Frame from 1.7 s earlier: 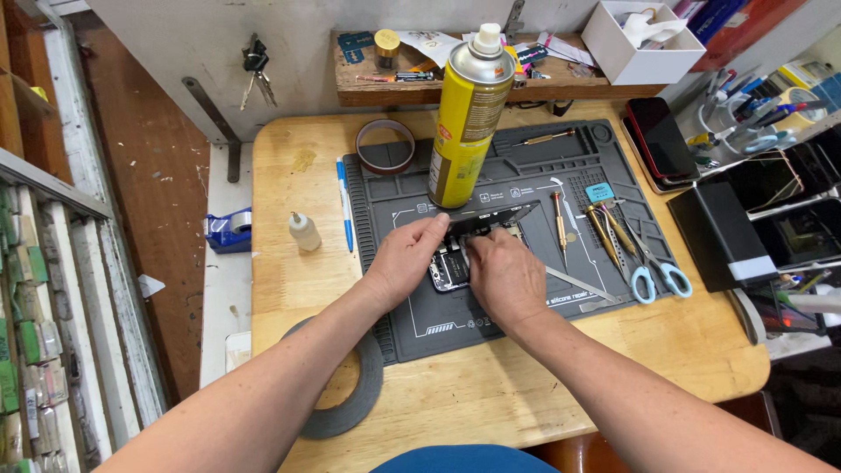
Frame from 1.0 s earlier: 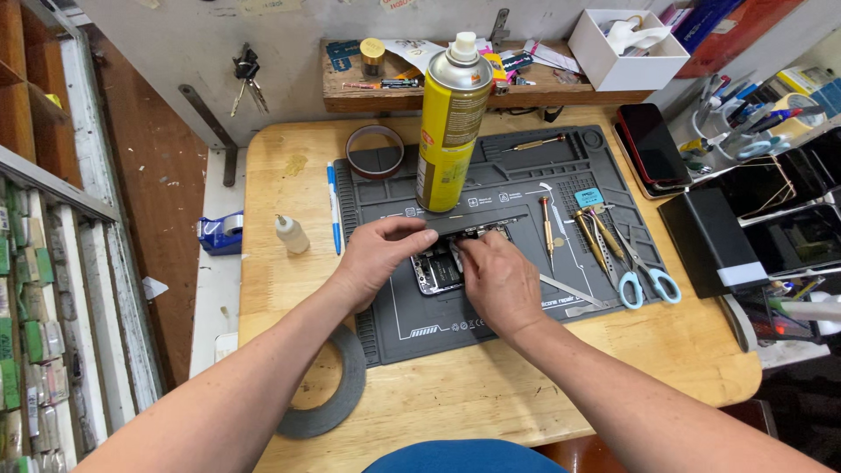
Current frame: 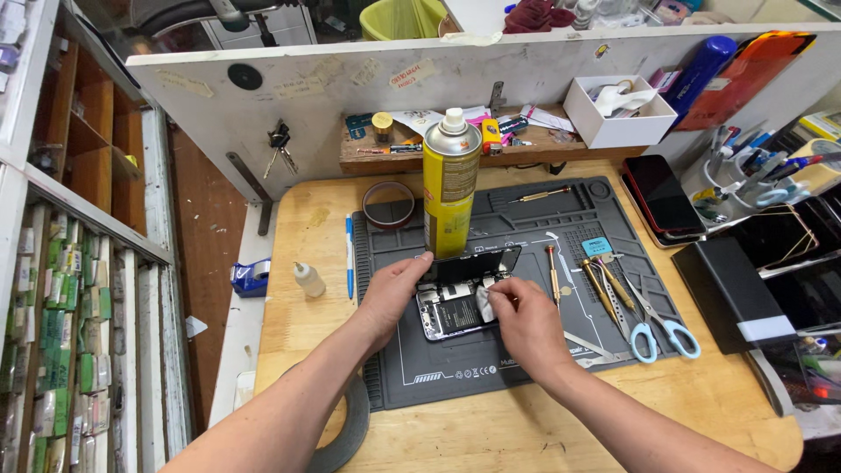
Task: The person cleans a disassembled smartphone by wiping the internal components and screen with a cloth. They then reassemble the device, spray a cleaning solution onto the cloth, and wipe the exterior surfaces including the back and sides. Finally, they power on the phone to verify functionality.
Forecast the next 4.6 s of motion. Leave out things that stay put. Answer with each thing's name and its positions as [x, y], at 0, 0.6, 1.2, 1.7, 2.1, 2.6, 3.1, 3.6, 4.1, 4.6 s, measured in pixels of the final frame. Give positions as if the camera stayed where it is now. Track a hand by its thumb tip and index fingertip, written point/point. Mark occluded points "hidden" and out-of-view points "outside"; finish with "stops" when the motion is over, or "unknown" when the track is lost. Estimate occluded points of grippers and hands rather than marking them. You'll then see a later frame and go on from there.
small white cloth: [485, 304] [512, 303] [519, 303] [540, 303] [506, 283] hidden hidden hidden hidden hidden
right hand: [493, 290]/[495, 290] [517, 299]/[520, 284] [523, 298]/[522, 300] [541, 301]/[546, 287] [511, 290]/[510, 283] [510, 294]/[509, 289] [497, 292]/[497, 288] [498, 295]/[498, 292] [491, 304]/[493, 299] [486, 312]/[486, 307]

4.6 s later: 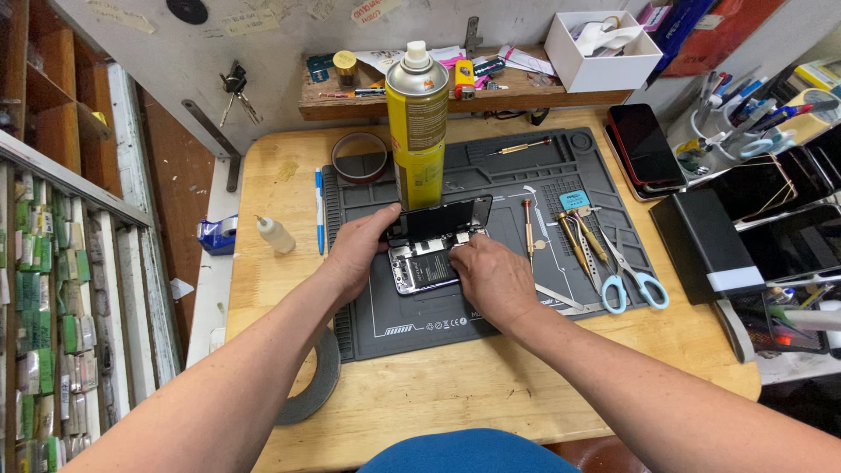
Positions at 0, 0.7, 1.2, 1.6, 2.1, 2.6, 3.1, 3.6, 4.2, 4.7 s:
small white cloth: hidden [433, 301] [455, 264] [460, 259] [462, 235] [467, 238] stops
yellow spray can: [417, 131] [417, 131] [417, 131] [417, 131] [417, 131] [420, 126] [231, 93] [240, 135] [245, 141] [245, 141]
left hand: [394, 207]/[407, 222] [393, 207]/[409, 220] [396, 214]/[409, 223] [397, 200]/[408, 215] [400, 206]/[413, 220] [448, 154]/[404, 129] [282, 122]/[232, 102] [278, 151]/[228, 140] [243, 162]/[210, 156] [397, 213]/[408, 218]
right hand: [456, 264]/[456, 260] [439, 308]/[435, 299] [463, 272]/[463, 261] [468, 258]/[468, 252] [464, 236]/[458, 183] [470, 239]/[465, 187] [468, 245]/[464, 192] stops

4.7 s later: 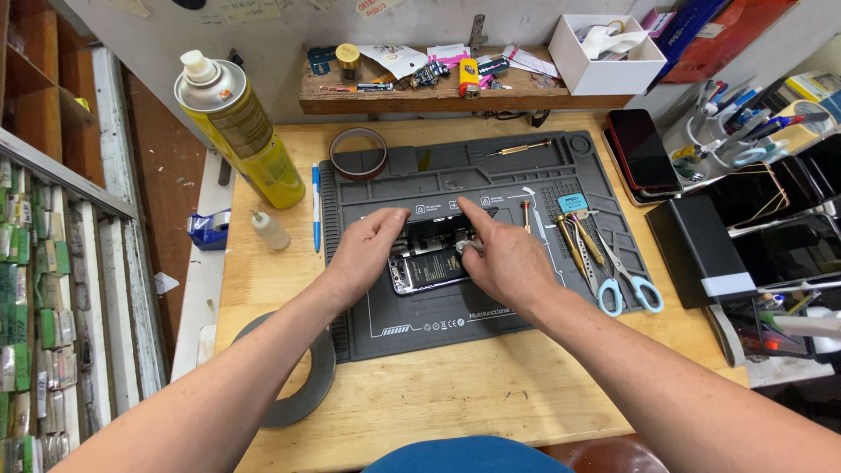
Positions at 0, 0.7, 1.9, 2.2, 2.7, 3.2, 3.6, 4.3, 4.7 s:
black smartphone: [431, 256] [424, 247] [423, 243] [426, 244] [425, 241] [425, 243] [426, 241] [423, 241] [419, 240]
small white cloth: [465, 246] hidden hidden hidden hidden hidden hidden hidden [418, 247]
left hand: [398, 213]/[408, 218] [397, 201]/[417, 216] [394, 196]/[413, 212] stops
right hand: [469, 249]/[465, 198] [435, 246]/[432, 244] [439, 254]/[434, 255] [445, 258]/[437, 258] [447, 261]/[438, 258] [444, 264]/[437, 262] [445, 256]/[438, 257] [437, 258]/[433, 259] [437, 260]/[433, 262]

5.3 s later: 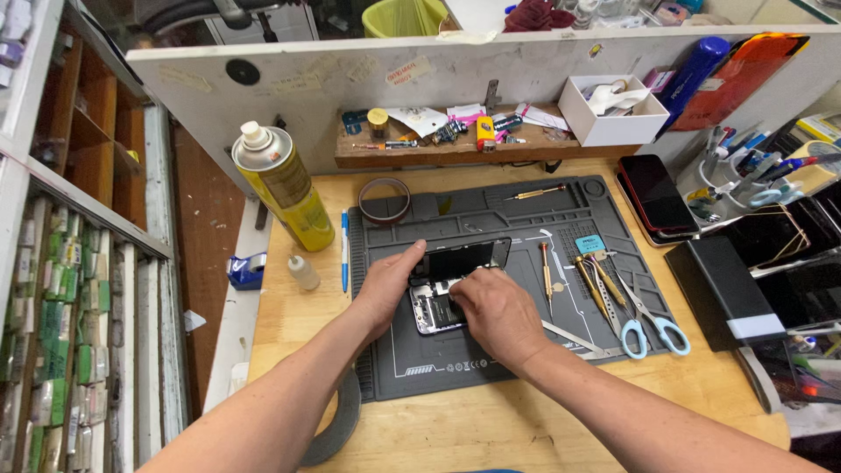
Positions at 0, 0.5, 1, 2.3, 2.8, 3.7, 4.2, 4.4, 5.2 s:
black smartphone: [447, 285] [464, 299] [464, 300] [466, 297] [469, 293] [459, 292] stops
small white cloth: [485, 256] [524, 226] [454, 271] [535, 237] hidden hidden hidden hidden hidden
left hand: [420, 245]/[436, 259] [438, 271]/[441, 280] [445, 295]/[437, 289] [441, 270]/[442, 279] [434, 253]/[442, 263] [434, 252]/[437, 261] stops
right hand: [457, 299]/[456, 295] [527, 230]/[526, 230] [463, 271]/[457, 267] [532, 229]/[532, 227] [517, 287]/[517, 284] [484, 311]/[483, 306] [458, 311]/[461, 308] stops

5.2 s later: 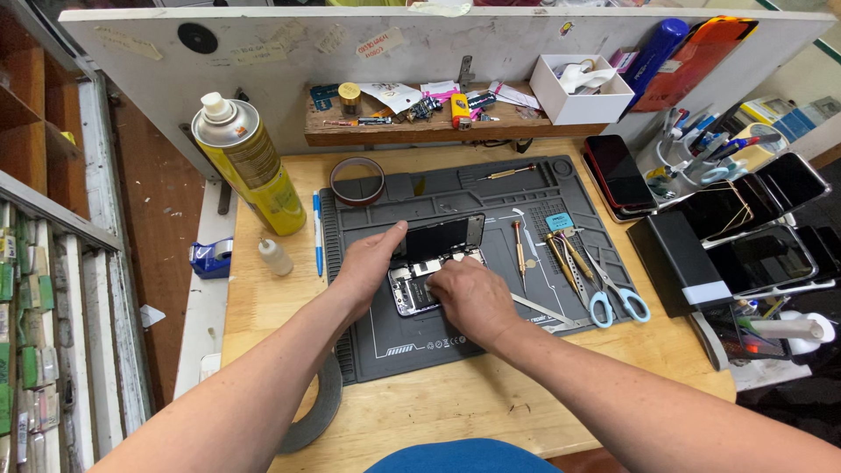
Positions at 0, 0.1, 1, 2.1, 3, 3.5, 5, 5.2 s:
left hand: [403, 225]/[411, 237] [403, 225]/[410, 237] [400, 227]/[412, 244] [402, 234]/[408, 260] [402, 233]/[409, 259] [399, 230]/[410, 247] [402, 223]/[410, 235] [401, 223]/[409, 236]
right hand: [434, 290]/[434, 288] [439, 282]/[440, 281] [431, 286]/[431, 285] [428, 290]/[427, 286] [425, 293]/[423, 289] [426, 301]/[424, 297] [566, 232]/[562, 213] [573, 214]/[571, 207]

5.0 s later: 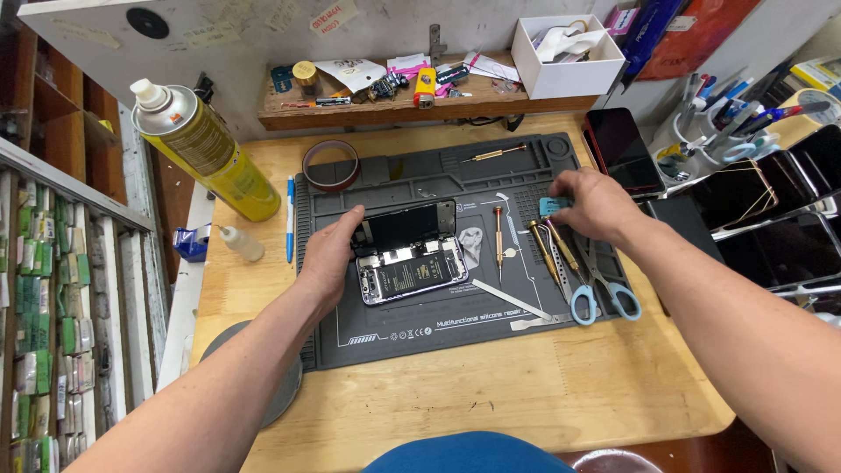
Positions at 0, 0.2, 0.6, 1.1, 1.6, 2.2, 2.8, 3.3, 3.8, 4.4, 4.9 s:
black smartphone: [409, 254] [411, 253] [414, 254] [417, 254] [410, 254] [406, 257] [403, 273] [398, 275] [388, 270] [371, 261] [340, 246]
small white cloth: [470, 244] [470, 244] [470, 244] [470, 244] [470, 244] [491, 238] stops
small light-blue box: [553, 206] [561, 195] [564, 169] [554, 173] stops
gold screwdriver with red cap: [499, 239] [499, 239] [499, 239] [504, 234] [532, 236] [525, 242] [518, 248] stops
left hand: [360, 208]/[378, 219] [361, 208]/[378, 221] [363, 209]/[379, 222] [365, 208]/[381, 222] [360, 209]/[378, 220] [358, 214]/[378, 227] [369, 280]/[372, 257] [375, 311]/[373, 269] [370, 305]/[367, 229] [339, 205]/[360, 206] [310, 189]/[336, 186]
right hand: [557, 218]/[554, 195] [565, 197]/[565, 189] [574, 163]/[573, 161] [495, 245]/[512, 244] [527, 240]/[545, 244] [493, 233]/[495, 220] [438, 289]/[424, 236] [429, 303]/[405, 248] [426, 301]/[399, 236] [377, 316]/[388, 247] [334, 284]/[361, 213]

